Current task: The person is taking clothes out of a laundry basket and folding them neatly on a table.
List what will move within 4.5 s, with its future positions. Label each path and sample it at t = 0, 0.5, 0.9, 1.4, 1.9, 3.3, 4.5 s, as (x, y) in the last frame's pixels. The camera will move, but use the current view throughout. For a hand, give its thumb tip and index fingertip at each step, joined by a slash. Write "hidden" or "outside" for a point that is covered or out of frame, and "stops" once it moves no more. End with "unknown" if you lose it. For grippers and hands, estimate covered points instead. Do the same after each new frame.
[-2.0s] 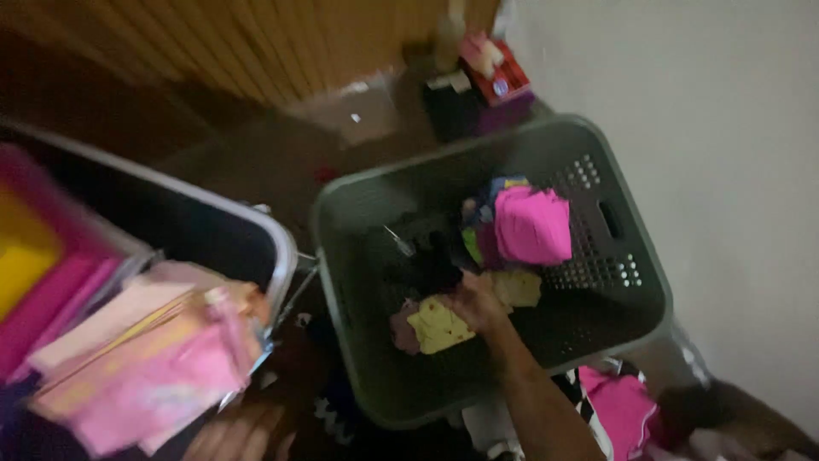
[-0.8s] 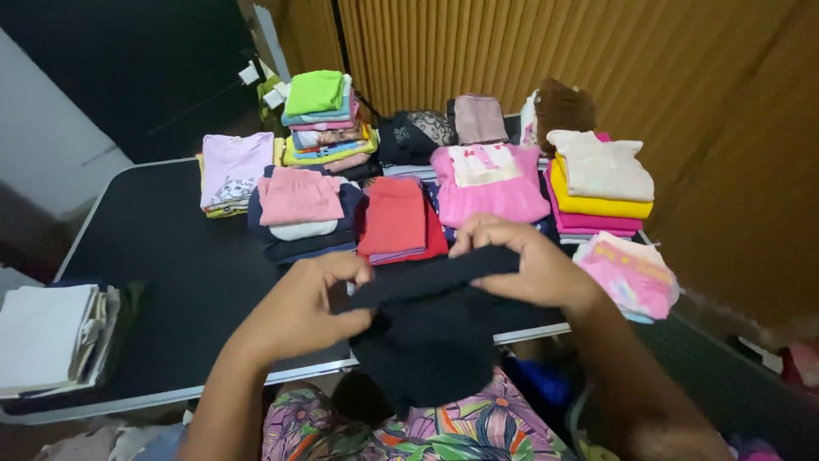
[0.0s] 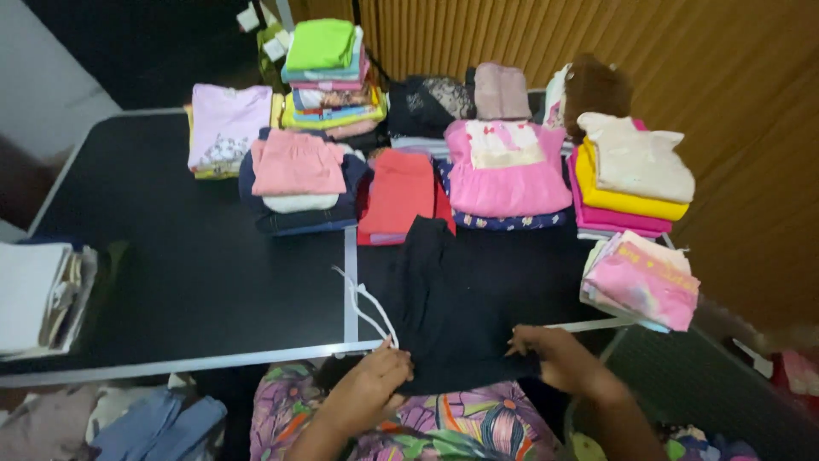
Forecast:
black shorts with white drawstring: (450, 320) (431, 298) (419, 306) (436, 306) (429, 311) (426, 316) (428, 334)
left hand: (400, 396)/(412, 379) (410, 331)/(393, 325) (381, 285)/(380, 278) (413, 318)/(400, 296) (389, 316)/(372, 303) (348, 282)/(367, 279) (320, 309)/(316, 329)
right hand: (516, 367)/(529, 357) (467, 279)/(460, 272) (430, 272)/(431, 263) (453, 270)/(452, 254) (472, 231)/(467, 226) (432, 353)/(416, 344) (519, 285)/(519, 294)

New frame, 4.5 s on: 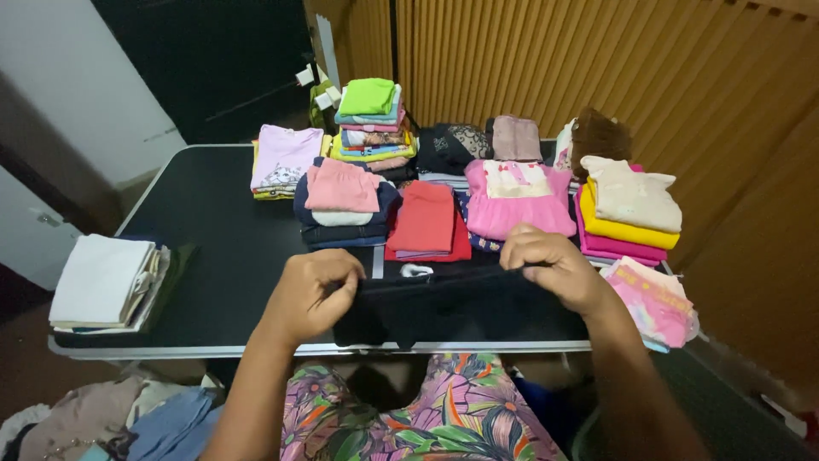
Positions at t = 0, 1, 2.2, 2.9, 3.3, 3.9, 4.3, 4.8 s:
black shorts with white drawstring: (442, 307) (401, 292) (464, 334) (462, 312) (450, 269) (450, 309) (466, 309) (471, 309)
left hand: (359, 278)/(354, 296) (396, 246)/(391, 228) (444, 305)/(423, 290) (401, 302)/(401, 318) (377, 296)/(378, 294) (430, 327)/(431, 318) (442, 319)/(428, 291) (428, 294)/(420, 293)
right hand: (517, 273)/(518, 284) (448, 363)/(444, 360) (427, 288)/(448, 271) (472, 243)/(493, 253) (499, 252)/(490, 241) (487, 309)/(503, 307) (499, 303)/(523, 293) (514, 287)/(512, 292)

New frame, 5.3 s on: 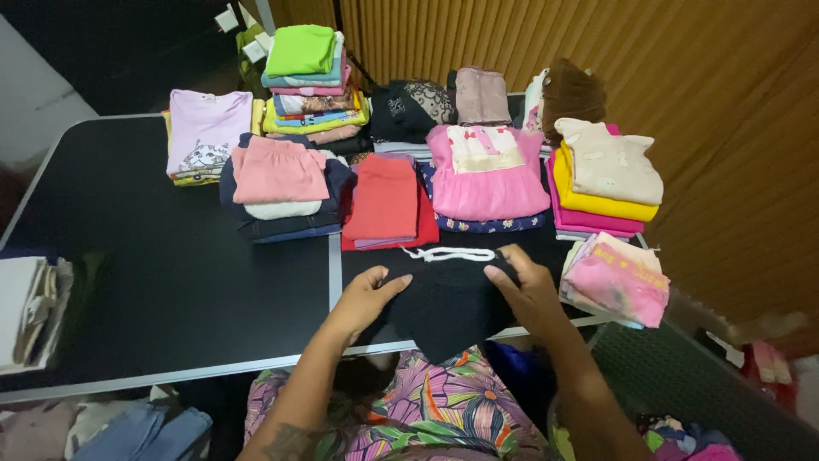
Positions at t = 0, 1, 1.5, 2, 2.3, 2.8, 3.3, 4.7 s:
black shorts with white drawstring: (445, 302) (438, 297) (434, 304) (432, 301) (431, 292) (390, 181) (377, 184) (380, 181)
small black object: hidden hidden hidden (371, 289) (290, 280) (288, 287) stops
left hand: (405, 277)/(396, 288) (386, 304)/(374, 279) (394, 272)/(411, 294) (385, 289)/(370, 278) (299, 276)/(296, 269) (296, 287)/(294, 283) stops
right hand: (489, 265)/(488, 264) (465, 263)/(476, 243) (448, 330)/(433, 297) (416, 344)/(424, 310) (424, 339)/(432, 319) (416, 183)/(424, 182) (384, 182)/(382, 168) (347, 189)/(354, 153)

